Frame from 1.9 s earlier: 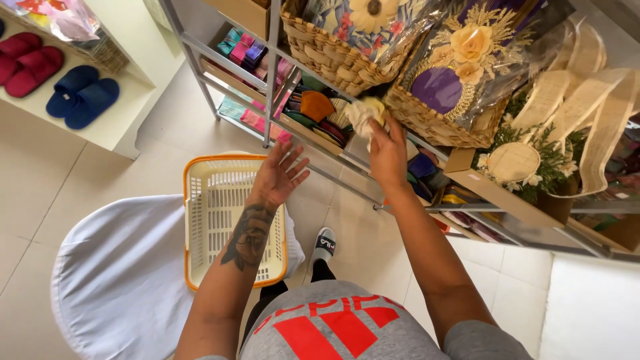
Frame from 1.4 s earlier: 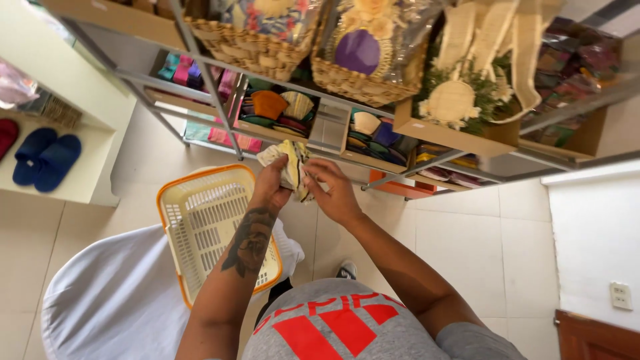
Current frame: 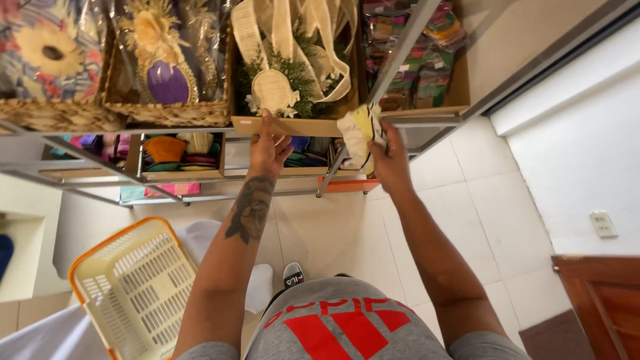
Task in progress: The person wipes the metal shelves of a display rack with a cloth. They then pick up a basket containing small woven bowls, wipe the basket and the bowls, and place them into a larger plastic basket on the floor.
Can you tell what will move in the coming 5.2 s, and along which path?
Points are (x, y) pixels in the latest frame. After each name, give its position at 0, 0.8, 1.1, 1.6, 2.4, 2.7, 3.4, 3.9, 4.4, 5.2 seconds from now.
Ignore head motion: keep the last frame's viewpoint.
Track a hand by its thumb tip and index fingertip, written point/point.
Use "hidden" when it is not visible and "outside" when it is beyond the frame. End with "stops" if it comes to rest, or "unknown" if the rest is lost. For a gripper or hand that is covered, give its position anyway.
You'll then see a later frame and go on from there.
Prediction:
yellow and white cloth: (360, 134) (399, 76) outside outside outside outside outside outside outside outside
left hand: (269, 115)/(265, 128) (387, 115)/(368, 73) outside outside outside outside outside outside outside outside
right hand: (372, 145)/(379, 123) (420, 93)/(418, 60) outside outside outside outside outside outside outside outside

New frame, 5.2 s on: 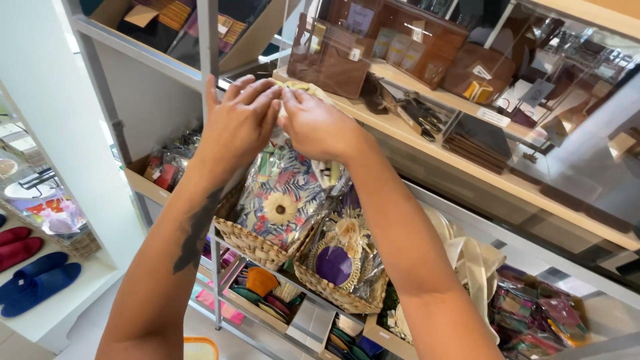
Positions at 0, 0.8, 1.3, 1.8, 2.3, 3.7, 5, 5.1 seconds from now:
yellow and white cloth: (296, 95) (384, 130) (607, 230) (540, 208) (374, 131) (301, 101) (482, 169) (439, 152)
left hand: (276, 106)/(277, 88) (363, 142)/(360, 121) (560, 236)/(560, 202) (523, 235)/(515, 185) (349, 150)/(348, 118) (281, 114)/(274, 88) (453, 192)/(455, 154) (412, 172)/(414, 136)
right hand: (280, 118)/(287, 86) (369, 158)/(367, 121) (584, 265)/(585, 219) (532, 234)/(533, 198) (352, 151)/(360, 125) (281, 137)/(285, 88) (464, 199)/(463, 161) (426, 177)/(426, 142)

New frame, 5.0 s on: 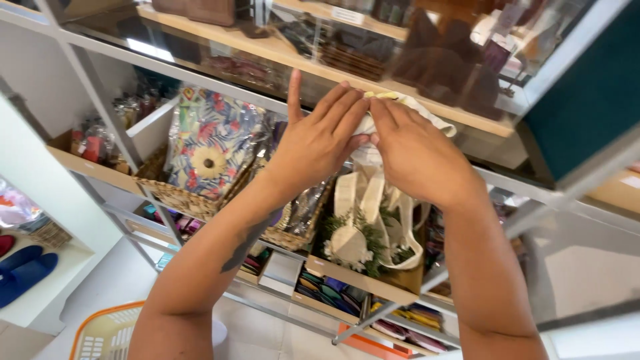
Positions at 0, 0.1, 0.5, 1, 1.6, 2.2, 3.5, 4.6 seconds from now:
yellow and white cloth: (392, 108) (349, 97) (208, 57) (128, 43) (241, 57) (475, 134) (193, 44) (281, 62)
left hand: (369, 135)/(364, 97) (327, 122)/(322, 85) (181, 78)/(174, 49) (109, 72)/(98, 39) (216, 96)/(216, 54) (448, 166)/(450, 129) (153, 64)/(154, 33) (235, 84)/(241, 41)
right hand: (379, 141)/(376, 103) (340, 125)/(336, 89) (196, 84)/(194, 49) (123, 78)/(121, 28) (227, 98)/(230, 48) (455, 164)/(466, 123) (177, 72)/(175, 33) (261, 92)/(255, 58)

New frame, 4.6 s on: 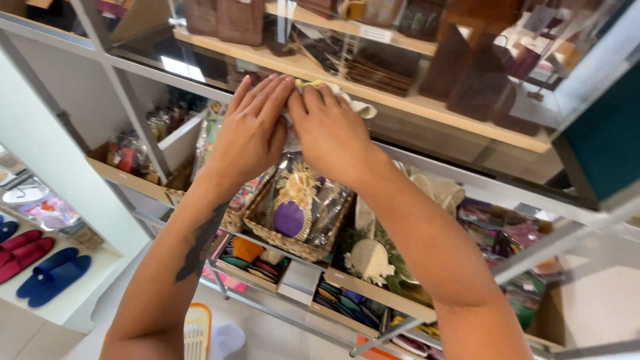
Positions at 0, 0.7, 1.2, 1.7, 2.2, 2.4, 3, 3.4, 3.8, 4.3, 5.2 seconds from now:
yellow and white cloth: (325, 96) outside outside outside outside outside outside outside outside (524, 346) (483, 343)
left hand: (279, 121)/(287, 78) outside outside outside (566, 278)/(631, 262) (584, 285)/outside outside outside outside outside/(517, 335) (461, 340)/(475, 312)
right hand: (303, 125)/(297, 92) outside outside unknown

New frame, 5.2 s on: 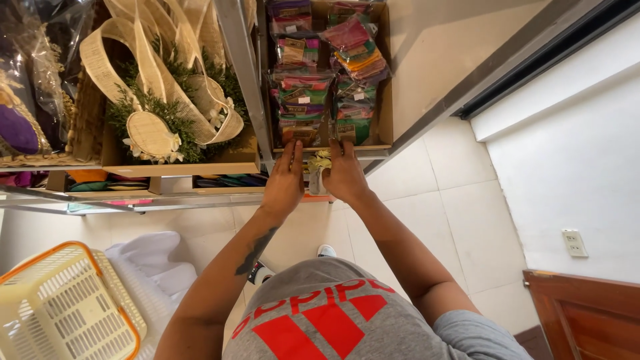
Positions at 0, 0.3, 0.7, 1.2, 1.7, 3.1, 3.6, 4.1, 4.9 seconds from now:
yellow and white cloth: (319, 168) (315, 165) (234, 49) (249, 102) (252, 125) (224, 187) (281, 176) (239, 190) (68, 174)
left hand: (296, 175)/(297, 144) (305, 180)/(296, 143) (214, 95)/(199, 48) (234, 126)/(222, 82) (247, 148)/(245, 109) (223, 200)/(215, 186) (281, 185)/(277, 174) (225, 194)/(216, 181) (74, 183)/(70, 174)
right hand: (330, 174)/(333, 140) (324, 170)/(314, 143) (244, 96)/(228, 60) (268, 124)/(246, 96) (267, 142)/(251, 117) (233, 203)/(212, 187) (287, 187)/(274, 177) (253, 212)/(230, 204) (78, 203)/(36, 196)

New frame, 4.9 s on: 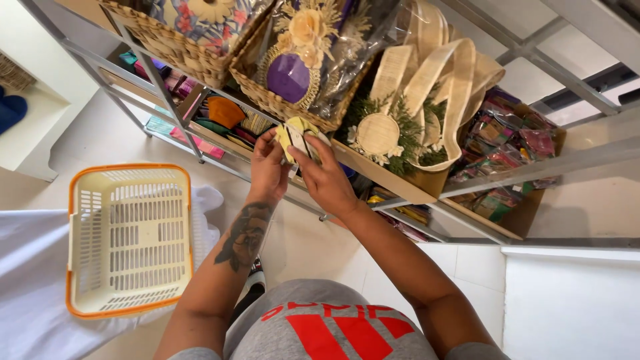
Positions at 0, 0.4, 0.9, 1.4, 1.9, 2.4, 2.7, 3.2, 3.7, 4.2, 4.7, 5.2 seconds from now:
yellow and white cloth: (298, 138) (274, 124) (245, 108) (281, 131) (295, 153) (284, 163) (266, 151) (204, 115) (159, 79) (261, 128) (297, 181) outside
left hand: (281, 142)/(279, 132) (263, 128)/(266, 124) (233, 111)/(238, 107) (271, 139)/(273, 132) (288, 157)/(290, 152) (272, 163)/(269, 156) (258, 151)/(258, 142) (199, 119)/(196, 111) (163, 85)/(152, 72) (261, 135)/(255, 123) (294, 178)/(291, 166) (381, 20)/outside
right hand: (304, 169)/(291, 149) (279, 150)/(269, 126) (251, 130)/(239, 105) (278, 155)/(272, 131) (299, 179)/(294, 155) (291, 181)/(295, 155) (272, 170)/(269, 147) (207, 134)/(196, 112) (178, 109)/(153, 74) (266, 160)/(260, 130) (298, 209)/(302, 175) (433, 54)/outside

